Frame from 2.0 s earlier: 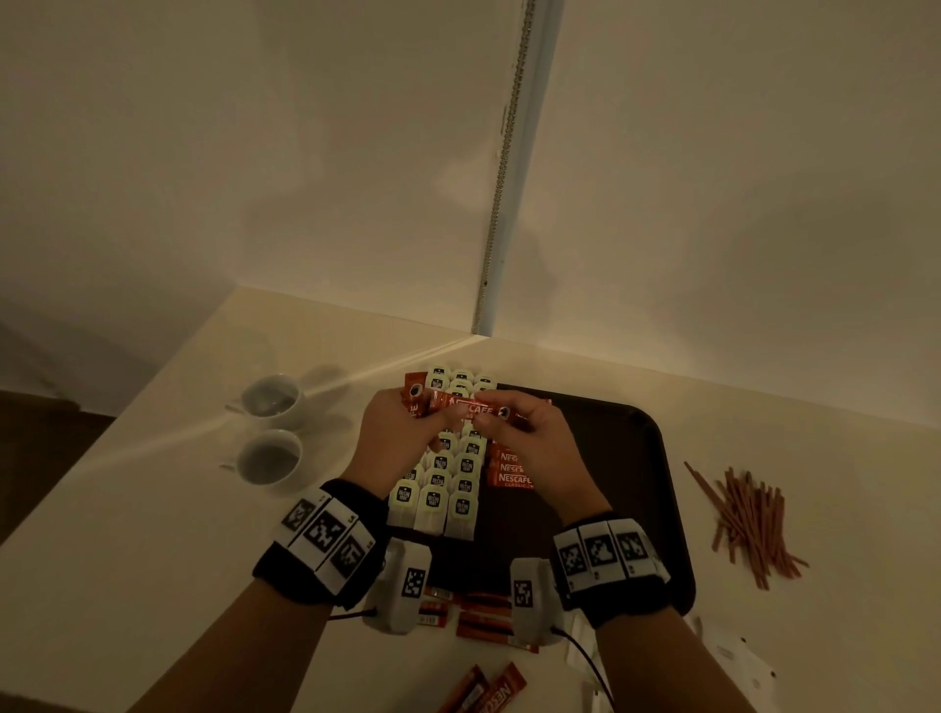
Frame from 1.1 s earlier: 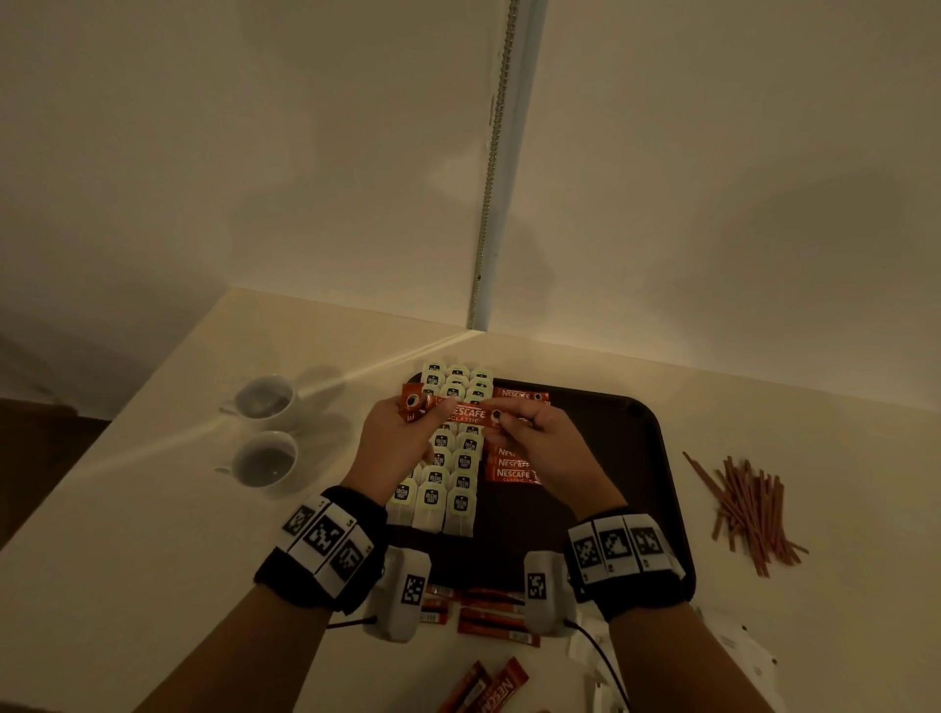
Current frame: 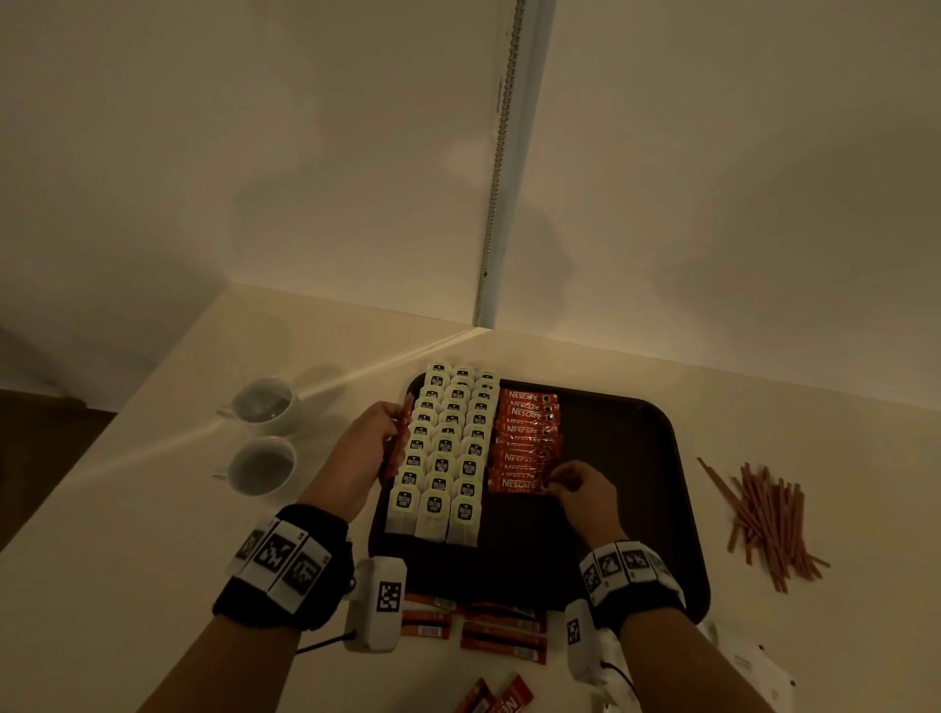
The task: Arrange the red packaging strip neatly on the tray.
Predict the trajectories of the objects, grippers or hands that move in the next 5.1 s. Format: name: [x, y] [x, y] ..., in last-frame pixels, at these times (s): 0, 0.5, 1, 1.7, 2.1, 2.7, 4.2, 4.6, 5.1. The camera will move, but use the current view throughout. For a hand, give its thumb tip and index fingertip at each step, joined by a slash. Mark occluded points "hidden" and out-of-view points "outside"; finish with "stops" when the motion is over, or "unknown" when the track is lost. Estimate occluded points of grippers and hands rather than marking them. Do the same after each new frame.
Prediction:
red Nescafe sachet: [397, 440] [444, 431] [456, 428] [468, 430] [511, 448] [518, 497] [518, 508] stops
small bunch of red Nescafe sachets: [497, 698] [497, 698] [497, 698] [497, 698] [497, 698] [497, 698] outside [390, 587] [383, 477]
left hand: [389, 435]/[410, 425] [432, 448]/[433, 428] [460, 438]/[460, 401] [450, 428]/[457, 416] [397, 459]/[408, 446] [230, 646]/[251, 644] outside/[217, 709] [295, 616]/[305, 605] [379, 443]/[401, 444]
right hand: [552, 486]/[550, 477] [551, 483]/[562, 472] [489, 427]/[479, 407] [508, 427]/[494, 414] [551, 449]/[544, 440] [555, 499]/[551, 491] outside/[473, 712] [412, 599]/[404, 594] [414, 499]/[409, 473]

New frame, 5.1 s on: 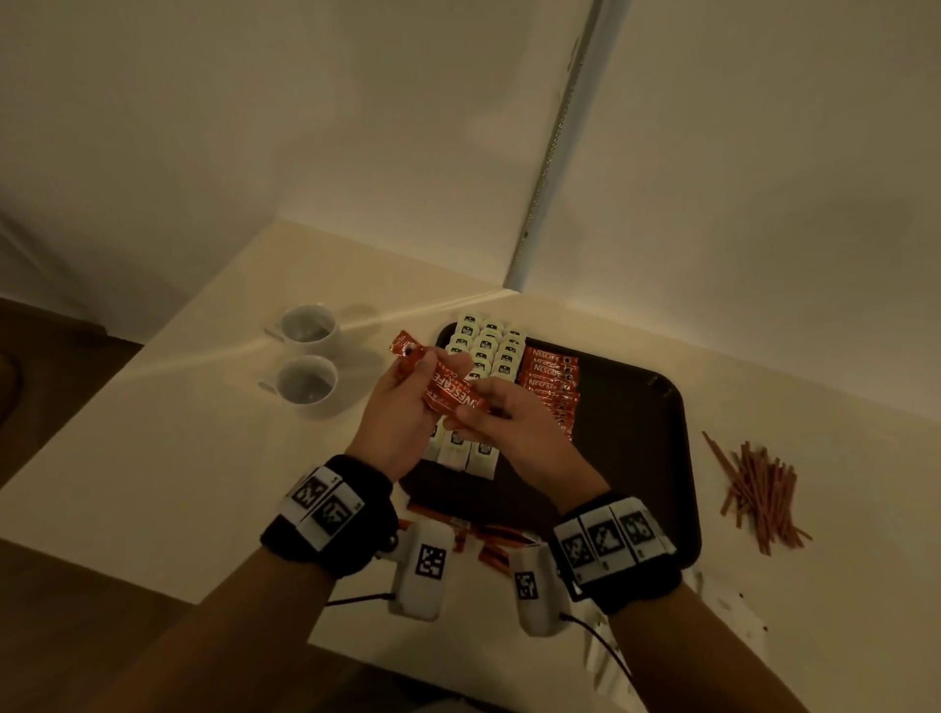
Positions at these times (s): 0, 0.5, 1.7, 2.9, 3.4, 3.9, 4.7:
small bunch of red Nescafe sachets: [438, 379] [492, 375] [524, 298] [448, 335] [472, 368] [468, 383] [495, 371]
red Nescafe sachet: hidden hidden [526, 362] [534, 445] [534, 450] [544, 449] [544, 449]
left hand: [430, 356]/[451, 359] [467, 344]/[484, 351] [512, 358]/[507, 351] [442, 354]/[444, 377] [465, 389]/[476, 386] [489, 382]/[483, 374] [512, 377]/[496, 375]
right hand: [458, 408]/[453, 388] [490, 401]/[503, 393] [541, 365]/[537, 355] [559, 456]/[564, 445] [558, 433]/[569, 431] [548, 363]/[546, 362] [543, 386]/[535, 377]

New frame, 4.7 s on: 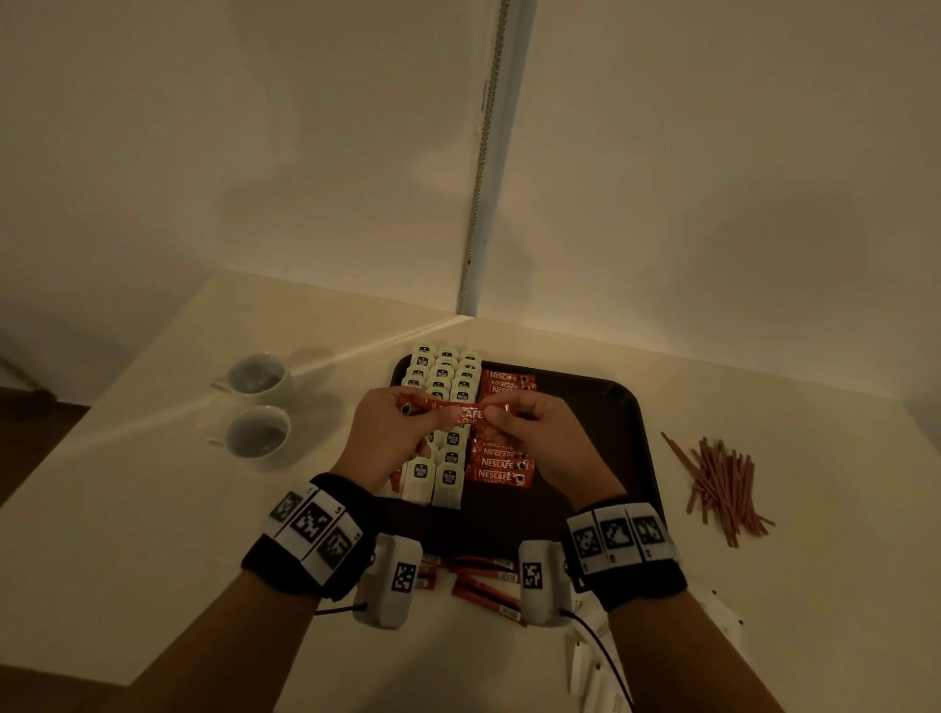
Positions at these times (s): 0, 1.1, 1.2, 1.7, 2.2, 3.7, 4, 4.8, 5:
small bunch of red Nescafe sachets: [407, 416] [371, 445] [374, 445] [412, 439] [446, 420] [493, 493] stops
red Nescafe sachet: [466, 413] [499, 483] [498, 484] [499, 489] [499, 489] hidden hidden hidden hidden
left hand: [457, 408]/[443, 407] [369, 421]/[364, 394] [375, 422]/[372, 410] [428, 442]/[430, 415] [434, 402]/[441, 404] [252, 571]/[264, 561] [222, 604]/[238, 594] [409, 582]/[427, 554] [412, 577]/[425, 538]
right hand: [490, 412]/[481, 404] [531, 484]/[532, 478] [530, 483]/[530, 478] [501, 437]/[491, 415] [470, 412]/[458, 409] [521, 500]/[522, 489] [520, 493]/[523, 484] [473, 589]/[470, 557] [474, 605]/[469, 559]

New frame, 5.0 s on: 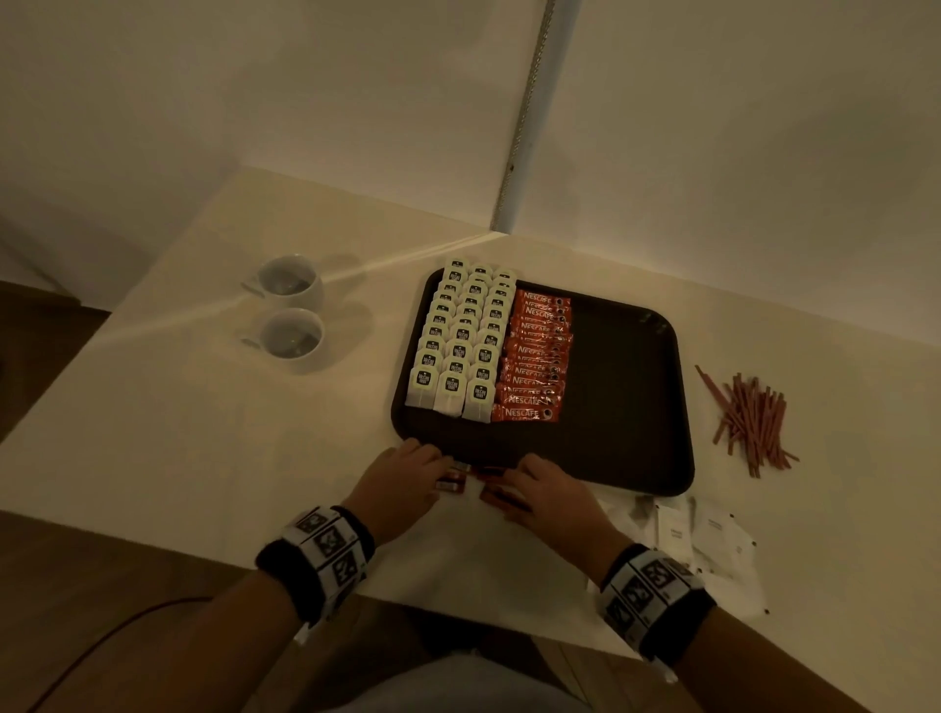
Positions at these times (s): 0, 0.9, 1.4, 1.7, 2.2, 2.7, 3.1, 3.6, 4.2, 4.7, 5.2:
bunch of red coffee sachets: [450, 478] [436, 490] [443, 382] [472, 348] [495, 332] [473, 283] [483, 269] [471, 267] [452, 283] [412, 300] [414, 308]
bunch of red coffee sachets: [500, 491] [496, 508] [511, 388] [516, 334] [528, 335] hidden hidden hidden hidden hidden hidden
red Nescafe sachet: hidden hidden hidden hidden hidden [556, 298] [546, 297] [533, 302] [534, 333] [526, 414] [527, 414]
left hand: [442, 480]/[455, 447] [415, 491]/[433, 465] [452, 388]/[460, 387] [493, 303]/[518, 302] [522, 319]/[534, 309] [523, 300]/[509, 296] [521, 285]/[517, 286] [501, 277]/[498, 278] [486, 294]/[481, 308] [446, 308]/[435, 328] [441, 320]/[437, 325]
right hand: [501, 509]/[497, 469] [504, 516]/[495, 489] [499, 388]/[493, 383] [523, 290]/[492, 296] [529, 299]/[522, 284] [555, 303]/[567, 281] [535, 296]/[535, 291] [564, 301]/[542, 290] [575, 342]/[566, 332] [557, 419]/[556, 411] [560, 419]/[562, 409]

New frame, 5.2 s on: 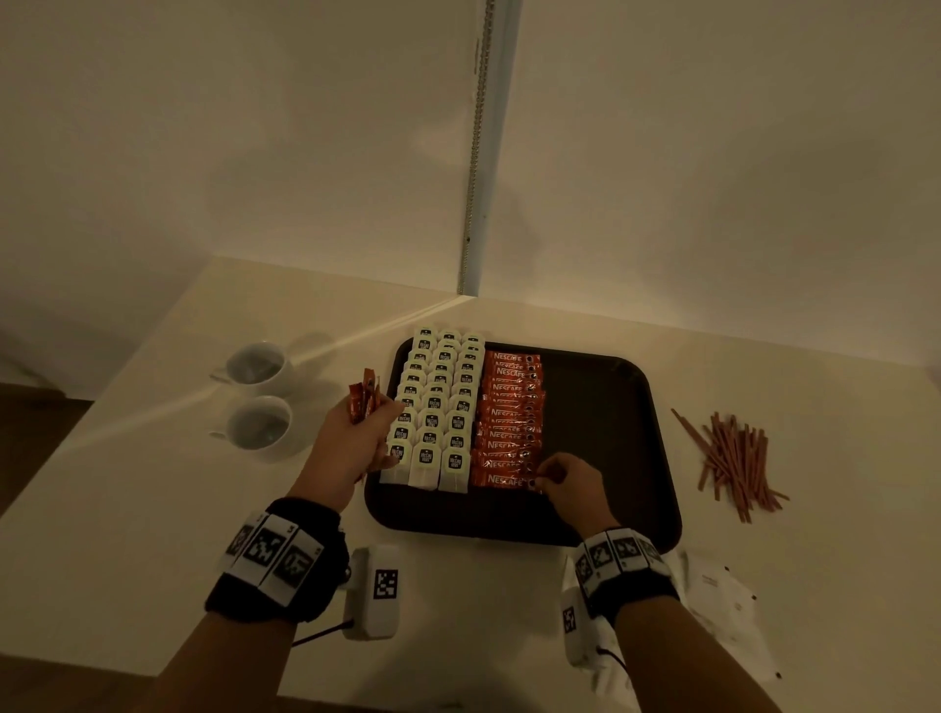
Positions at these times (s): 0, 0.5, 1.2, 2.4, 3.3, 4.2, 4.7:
bunch of red coffee sachets: [365, 398] [397, 432] [404, 390] [361, 405] [378, 445] [392, 407] [409, 399]
red Nescafe sachet: hidden hidden [457, 401] [505, 487] [495, 493] stops
red Nescafe sachet: hidden hidden hidden hidden hidden [469, 430] [452, 445]
left hand: [400, 400]/[396, 406] [420, 424]/[427, 416] [441, 402]/[436, 395] [392, 399]/[388, 411] [385, 422]/[395, 427] [438, 420]/[437, 417] [444, 423]/[442, 419]
right hand: [538, 481]/[539, 471] [531, 481]/[540, 473] [487, 409]/[483, 388] [542, 483]/[537, 477] [528, 492]/[532, 484] [484, 432]/[482, 422] [458, 449]/[460, 435]

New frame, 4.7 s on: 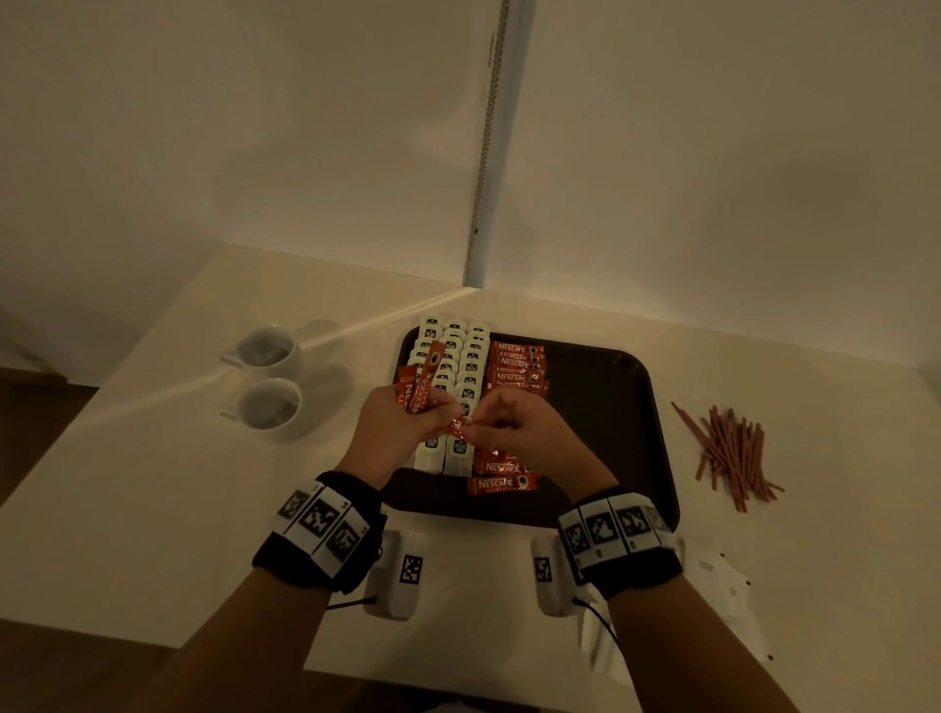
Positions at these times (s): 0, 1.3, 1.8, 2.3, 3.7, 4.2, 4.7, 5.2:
bunch of red coffee sachets: [421, 381] [448, 442] [475, 501] [473, 496] [434, 434] [435, 384] [422, 376] [413, 377]
red Nescafe sachet: [462, 426] [519, 438] [538, 495] [515, 494] [503, 484] [509, 493] stops
red Nescafe sachet: hidden hidden hidden hidden [466, 434] [482, 414] [487, 400] [511, 482]
left hand: [454, 405]/[453, 401] [461, 440]/[465, 448] [459, 505]/[477, 503] [461, 499]/[485, 485] [457, 443]/[460, 441] [477, 412]/[477, 407] [466, 391]/[465, 388] [417, 364]/[431, 399]
right hand: [467, 430]/[470, 417] [551, 446]/[543, 439] [565, 490]/[556, 483] [544, 496]/[538, 487] [529, 484]/[534, 474] [499, 404]/[492, 397] [518, 401]/[504, 386] [546, 474]/[535, 469]

